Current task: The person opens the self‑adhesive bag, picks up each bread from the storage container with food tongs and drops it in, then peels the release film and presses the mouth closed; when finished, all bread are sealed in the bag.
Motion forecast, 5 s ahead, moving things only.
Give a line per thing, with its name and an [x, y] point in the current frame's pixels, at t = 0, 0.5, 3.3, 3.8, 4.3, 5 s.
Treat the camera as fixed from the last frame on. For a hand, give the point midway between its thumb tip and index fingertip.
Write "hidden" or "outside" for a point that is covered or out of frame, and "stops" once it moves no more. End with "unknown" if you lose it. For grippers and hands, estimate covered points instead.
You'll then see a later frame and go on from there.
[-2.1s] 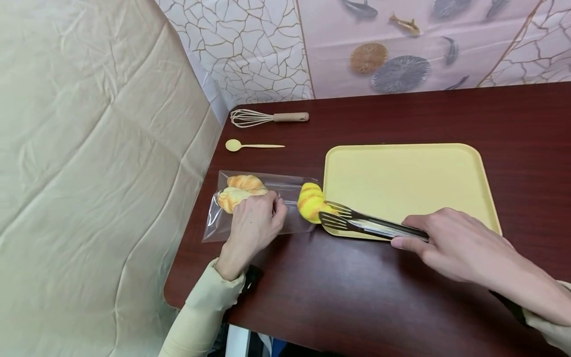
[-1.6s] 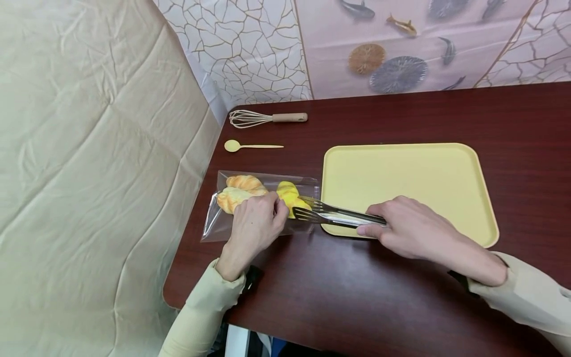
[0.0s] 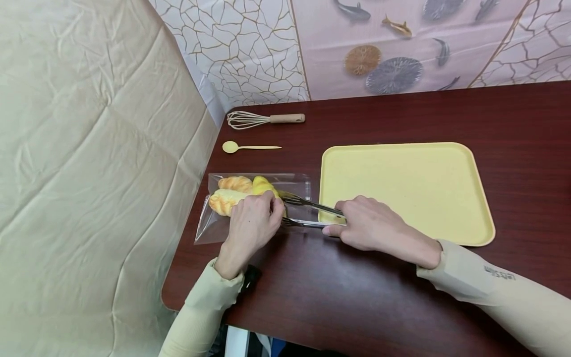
metal food tongs: [312, 215] [331, 215] hidden hidden [531, 199] [531, 199]
right hand: [338, 228] [353, 228] unknown

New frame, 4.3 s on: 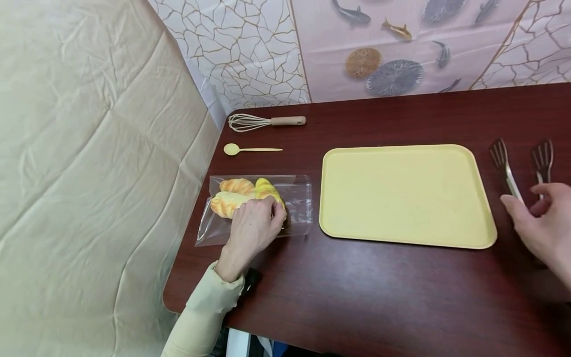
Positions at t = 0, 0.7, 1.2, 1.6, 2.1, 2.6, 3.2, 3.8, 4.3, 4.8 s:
clear self-adhesive plastic bag: [255, 208] [254, 207] [255, 208] [255, 209] [257, 209] [259, 210] [260, 211] [262, 199] [269, 190] [263, 185]
yellow striped bread: [267, 190] [267, 190] [267, 190] [267, 190] [273, 205] [272, 203] [272, 204] [278, 189] [269, 178] [265, 183]
orange-brown croissant: [236, 185] [236, 185] [236, 185] [236, 185] hidden hidden hidden [242, 189] [245, 200] [245, 206]
pale twisted bread: [230, 203] [230, 203] [230, 203] [230, 203] [239, 206] [247, 208] [246, 212] [249, 208] [267, 210] [274, 209]
left hand: [281, 213] [281, 211] [283, 211] [283, 212] [277, 189] [295, 173] [302, 180] [280, 150] [238, 144] [212, 151]

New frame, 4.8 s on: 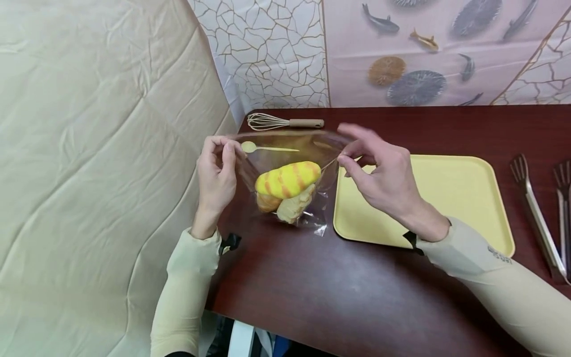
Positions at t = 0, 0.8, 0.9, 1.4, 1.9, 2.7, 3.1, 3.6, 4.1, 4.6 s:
orange-brown croissant: [267, 201] [260, 211] [264, 210] [268, 207] stops
pale twisted bread: [295, 205] [286, 216] [288, 216] [292, 211] stops
left hand: [239, 145] [232, 153] [234, 152] [245, 141] [256, 142] [264, 141] [267, 142] [269, 145] [272, 146] [276, 148]
right hand: [347, 146] [332, 166] [334, 164] [339, 155] [347, 152] [294, 143] [268, 142] [276, 141] [280, 136] [283, 146]

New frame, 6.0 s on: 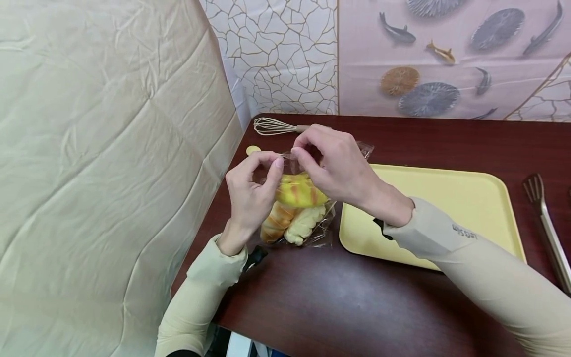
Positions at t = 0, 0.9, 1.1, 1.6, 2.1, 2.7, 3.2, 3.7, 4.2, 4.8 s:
thin release film strip: hidden hidden hidden hidden [307, 155] [357, 153] [405, 159] [441, 163] [451, 167] [453, 170]
left hand: [286, 160] [289, 162] [286, 161] [286, 160] [282, 158] [279, 153] [277, 153] stops
right hand: [302, 153] [296, 159] [300, 153] [309, 158] [332, 154] [380, 152] [426, 156] [460, 163] [481, 168] [491, 173]

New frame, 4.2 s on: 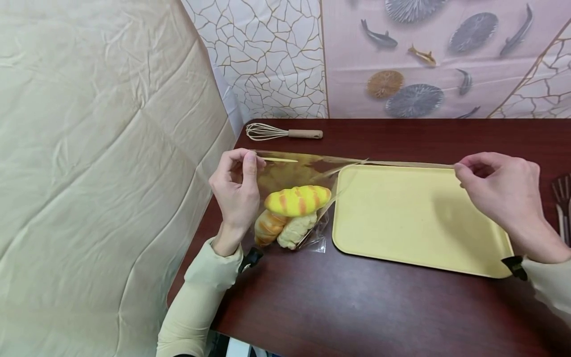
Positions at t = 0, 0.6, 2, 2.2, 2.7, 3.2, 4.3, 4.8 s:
orange-brown croissant: [269, 227] [268, 228] [269, 228] [270, 228] [270, 227] [270, 224] [279, 218] [277, 220]
thin release film strip: [411, 164] [415, 166] [430, 185] stops
right hand: [464, 166] [474, 169] [464, 174] [439, 172] [361, 172] [345, 172] [356, 172] [355, 167]

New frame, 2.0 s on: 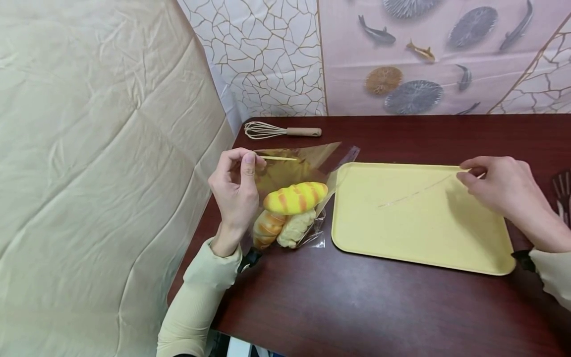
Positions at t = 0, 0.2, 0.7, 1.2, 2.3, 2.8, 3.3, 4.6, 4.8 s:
orange-brown croissant: [267, 228] [268, 227] [268, 227] [268, 224] [277, 217] [276, 219] stops
right hand: [463, 171] [438, 170] [360, 171] [344, 171] [355, 170] [354, 165] [355, 166] [357, 180] [358, 177]

